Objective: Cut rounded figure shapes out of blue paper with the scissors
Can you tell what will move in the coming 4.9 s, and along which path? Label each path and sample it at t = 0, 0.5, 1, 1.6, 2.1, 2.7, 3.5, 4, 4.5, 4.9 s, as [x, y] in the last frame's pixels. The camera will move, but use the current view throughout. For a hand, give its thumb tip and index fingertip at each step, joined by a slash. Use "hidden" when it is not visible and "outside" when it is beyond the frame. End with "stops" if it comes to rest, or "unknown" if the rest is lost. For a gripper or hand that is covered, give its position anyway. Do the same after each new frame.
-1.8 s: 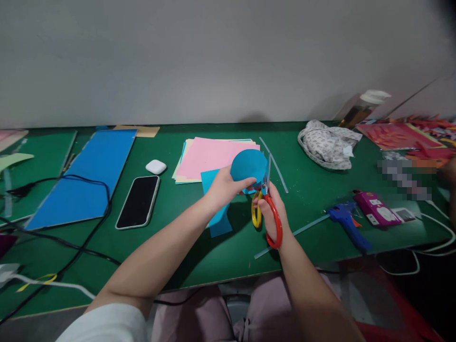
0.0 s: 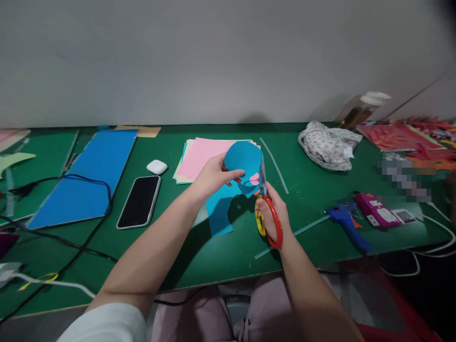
left hand: [246, 172]/[242, 161] [239, 165]/[235, 159] [249, 167]/[237, 151] [246, 177]/[244, 154] [245, 176]/[241, 152] [241, 172]/[236, 147] [243, 173]/[239, 150] [247, 177]/[243, 155] [242, 172]/[239, 151] [239, 167]/[235, 148]
right hand: [255, 196]/[256, 181] [253, 198]/[256, 182] [251, 208]/[251, 183] [256, 209]/[252, 181] [256, 207]/[252, 183] [253, 203]/[253, 183] [258, 209]/[252, 183] [261, 202]/[254, 182] [256, 199]/[254, 186] [261, 198]/[269, 173]

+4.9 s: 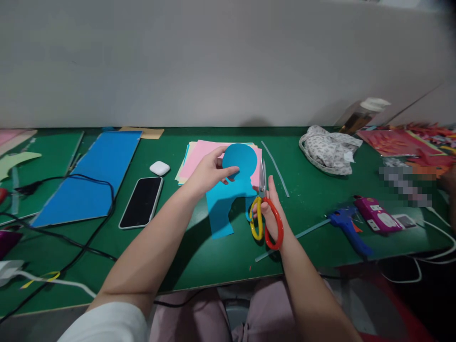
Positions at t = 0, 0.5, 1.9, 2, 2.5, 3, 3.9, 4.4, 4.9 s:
blue paper circle: [239, 161] [234, 155] [240, 161] [244, 168] [240, 171] [233, 162] [241, 166] [244, 166] [248, 167]
red and yellow scissors: [265, 204] [300, 193] [271, 197] [272, 197] [267, 197] [267, 198] [260, 205] stops
left hand: [241, 170]/[237, 150] [236, 163]/[231, 150] [244, 169]/[239, 155] [245, 176]/[242, 157] [241, 176]/[241, 160] [239, 162]/[235, 161] [247, 163]/[242, 167] [248, 162]/[245, 168] [251, 168]/[250, 163]
right hand: [263, 200]/[271, 176] [312, 184]/[297, 171] [262, 191]/[268, 182] [263, 190]/[270, 182] [256, 193]/[264, 185] [257, 193]/[264, 182] [251, 199]/[252, 188] [242, 205]/[252, 188] [242, 206]/[256, 184]

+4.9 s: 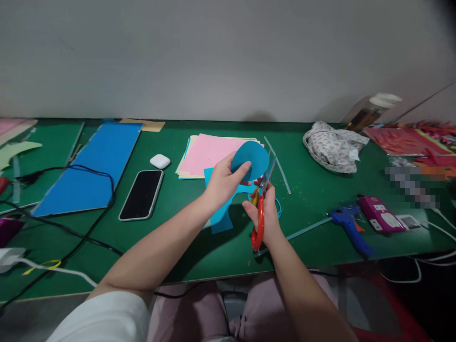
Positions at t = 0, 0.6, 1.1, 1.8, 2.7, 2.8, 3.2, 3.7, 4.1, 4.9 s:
blue paper circle: [250, 161] [253, 164] [253, 164] [252, 163] [250, 159] [250, 158] [249, 157] [247, 155] [245, 151] [240, 153]
left hand: [253, 162]/[252, 158] [257, 169]/[254, 158] [258, 172]/[255, 159] [258, 171]/[254, 157] [253, 167]/[250, 153] [253, 167]/[250, 153] [251, 165]/[247, 151] [249, 162]/[244, 148] [244, 158]/[240, 143] [252, 165]/[249, 167]
right hand: [242, 202]/[257, 180] [245, 200]/[258, 180] [248, 197]/[258, 180] [248, 195]/[258, 183] [251, 195]/[256, 183] [251, 196]/[256, 184] [250, 196]/[254, 183] [250, 196]/[254, 183] [249, 196]/[253, 184] [245, 208]/[249, 184]

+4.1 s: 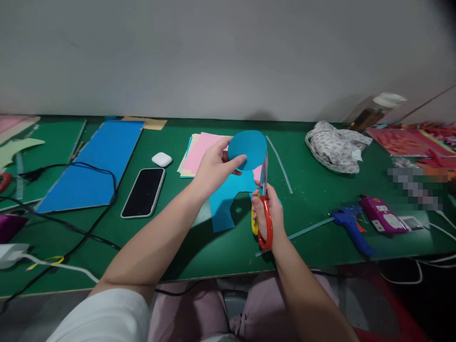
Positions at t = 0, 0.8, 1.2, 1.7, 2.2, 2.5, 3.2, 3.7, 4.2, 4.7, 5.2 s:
blue paper circle: [247, 150] [242, 151] [248, 158] [247, 158] [250, 163] [251, 163] [250, 161] [250, 159] [250, 157] [249, 154] [249, 151]
left hand: [247, 157]/[243, 142] [254, 164]/[251, 165] [259, 171]/[255, 175] [260, 169]/[256, 174] [261, 176]/[257, 180] [262, 176]/[258, 179] [260, 175]/[257, 180] [258, 173]/[254, 177] [257, 171]/[252, 176] [254, 167]/[249, 172] [252, 165]/[245, 169]
right hand: [251, 195]/[255, 183] [248, 207]/[251, 183] [254, 205]/[257, 177] [253, 204]/[257, 177] [256, 201]/[258, 178] [256, 200]/[257, 178] [257, 197]/[257, 180] stops

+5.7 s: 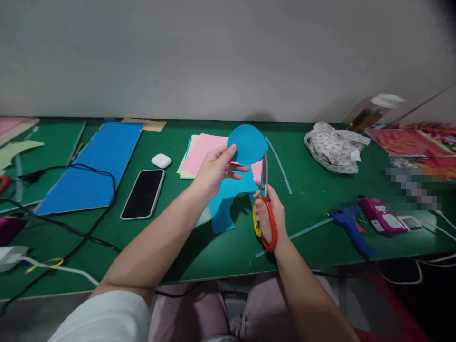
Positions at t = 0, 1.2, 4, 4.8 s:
blue paper circle: [247, 144] [252, 164] [243, 152] [249, 158]
left hand: [241, 143]/[235, 157] [263, 173]/[259, 172] [255, 159]/[250, 163] [258, 166]/[251, 173]
right hand: [253, 197]/[255, 183] [258, 205]/[259, 182] [251, 208]/[253, 184] [257, 209]/[257, 181]

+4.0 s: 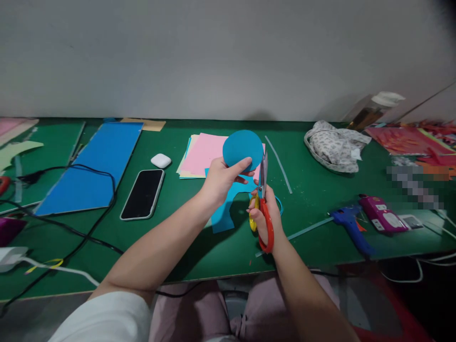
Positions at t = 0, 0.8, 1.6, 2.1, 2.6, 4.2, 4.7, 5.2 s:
blue paper circle: [243, 151] [249, 157] [253, 165] [254, 165] [254, 163] [251, 156] [250, 154] [248, 152]
left hand: [255, 158]/[250, 163] [257, 166]/[251, 172] [262, 174]/[255, 179] [263, 175]/[256, 179] [263, 174]/[254, 178] [255, 165]/[247, 171] [254, 162]/[247, 168] [250, 159]/[243, 165]
right hand: [251, 208]/[253, 184] [257, 209]/[257, 181] [260, 205]/[260, 182] [261, 204]/[260, 182] [260, 201]/[261, 180] unknown

